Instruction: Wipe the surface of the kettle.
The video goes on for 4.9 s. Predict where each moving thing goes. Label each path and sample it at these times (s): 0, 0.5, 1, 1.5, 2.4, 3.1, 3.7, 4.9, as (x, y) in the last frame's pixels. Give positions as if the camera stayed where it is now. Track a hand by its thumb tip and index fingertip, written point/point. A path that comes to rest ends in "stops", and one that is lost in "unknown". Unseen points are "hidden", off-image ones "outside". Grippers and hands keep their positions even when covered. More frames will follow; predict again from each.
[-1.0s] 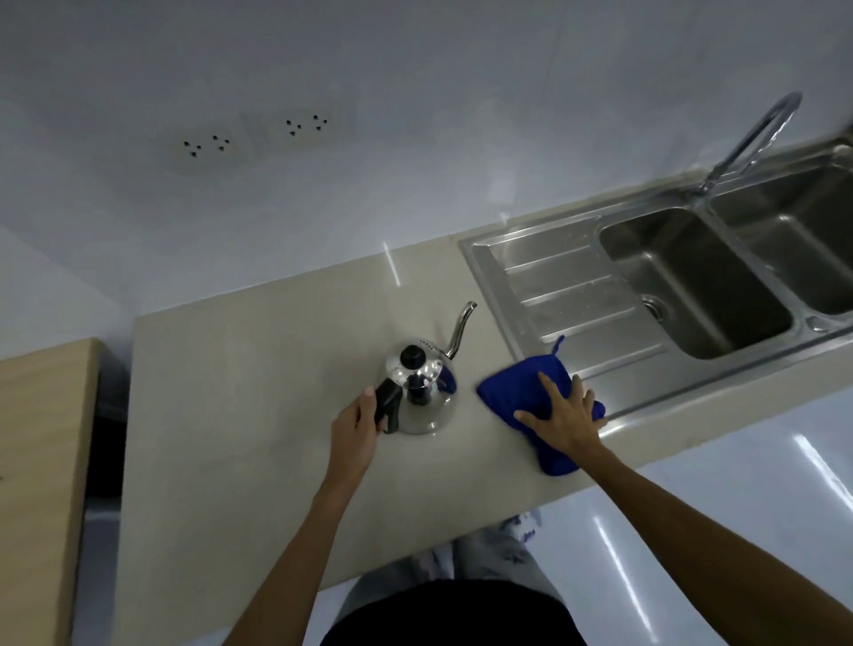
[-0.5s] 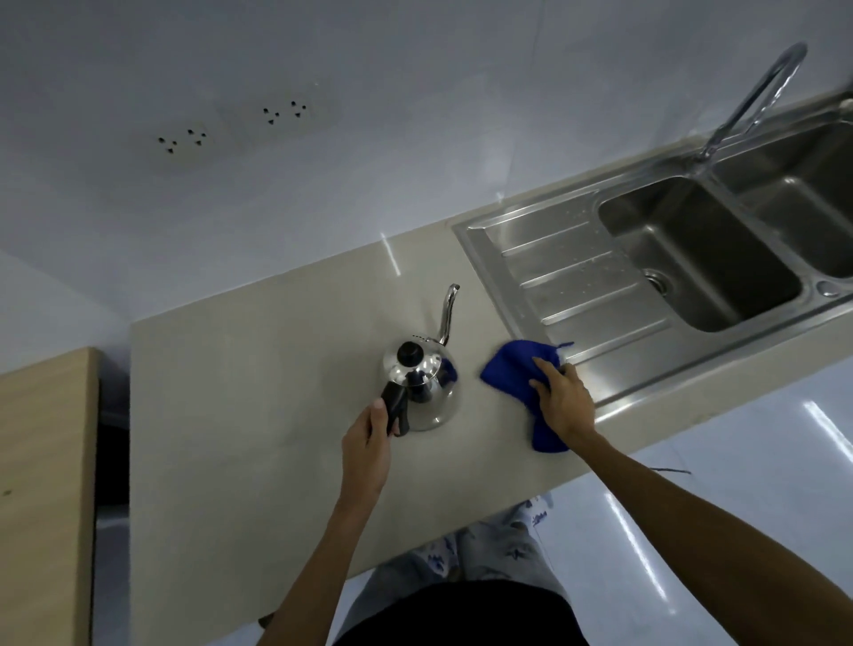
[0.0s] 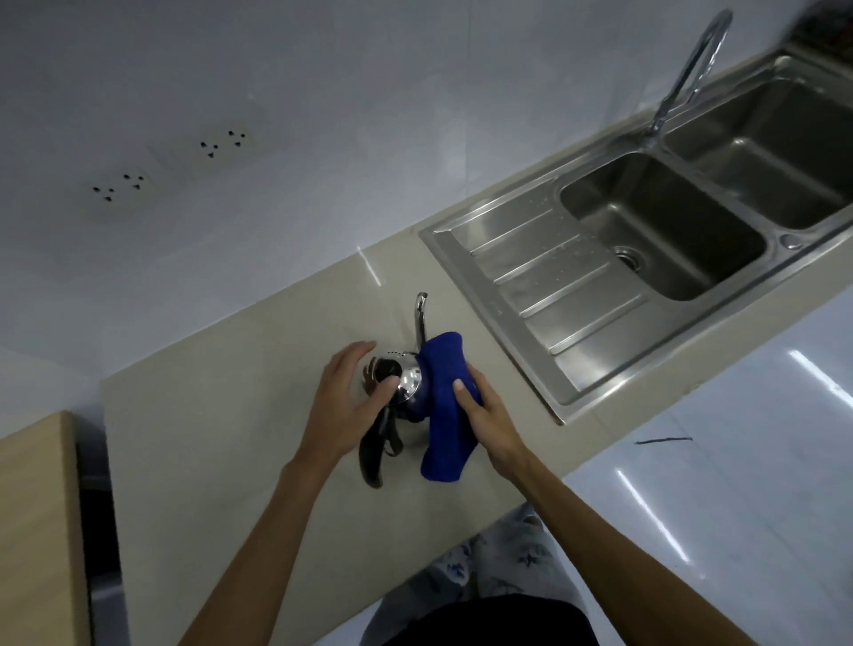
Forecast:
blue cloth: (448, 404) (443, 390) (431, 383) (433, 390) (431, 392) (484, 387) (454, 360) (428, 366)
left hand: (391, 379)/(375, 345) (406, 368)/(397, 340) (399, 356)/(391, 333) (399, 358)/(394, 341) (400, 355)/(395, 333) (402, 344)/(361, 328) (421, 375)/(398, 331) (385, 347)/(393, 314)
right hand: (458, 381)/(459, 362) (449, 363)/(441, 341) (432, 363)/(424, 342) (433, 366)/(434, 352) (424, 372)/(434, 353) (508, 366)/(495, 359) (455, 330)/(439, 323) (407, 337)/(390, 346)

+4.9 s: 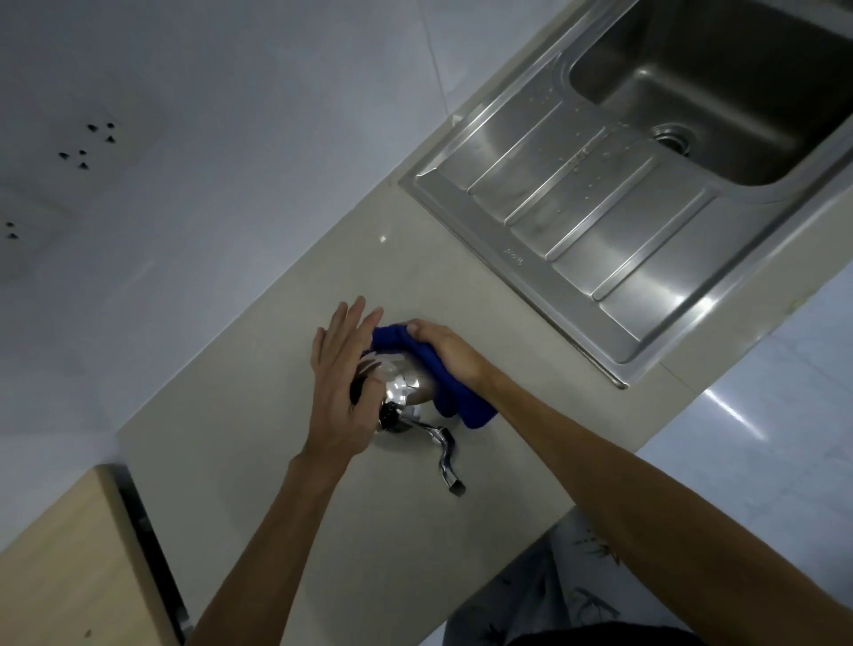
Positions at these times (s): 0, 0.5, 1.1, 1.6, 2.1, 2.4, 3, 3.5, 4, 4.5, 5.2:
stainless steel gooseneck kettle: (400, 393) (391, 395) (393, 389) (389, 395) (395, 402) (399, 412) (391, 429) (386, 433) (390, 426) (406, 407) (285, 438)
blue cloth: (437, 372) (416, 379) (433, 385) (419, 392) (449, 429) (478, 430) (618, 328) (596, 331) stops
left hand: (376, 363)/(378, 312) (370, 364)/(336, 328) (352, 367)/(333, 329) (357, 370)/(328, 337) (350, 378)/(322, 346) (348, 381)/(331, 357) (379, 429)/(350, 361) (370, 446)/(349, 359) (373, 446)/(347, 371) (332, 400)/(342, 426) (199, 455)/(219, 478)
right hand: (407, 330)/(390, 343) (383, 335)/(368, 336) (413, 335)/(398, 339) (391, 342)/(378, 340) (450, 375)/(443, 363) (476, 374)/(465, 365) (551, 325)/(549, 292) (457, 467)/(454, 419) (447, 453)/(452, 437) (467, 368)/(468, 366) (348, 383)/(344, 382)

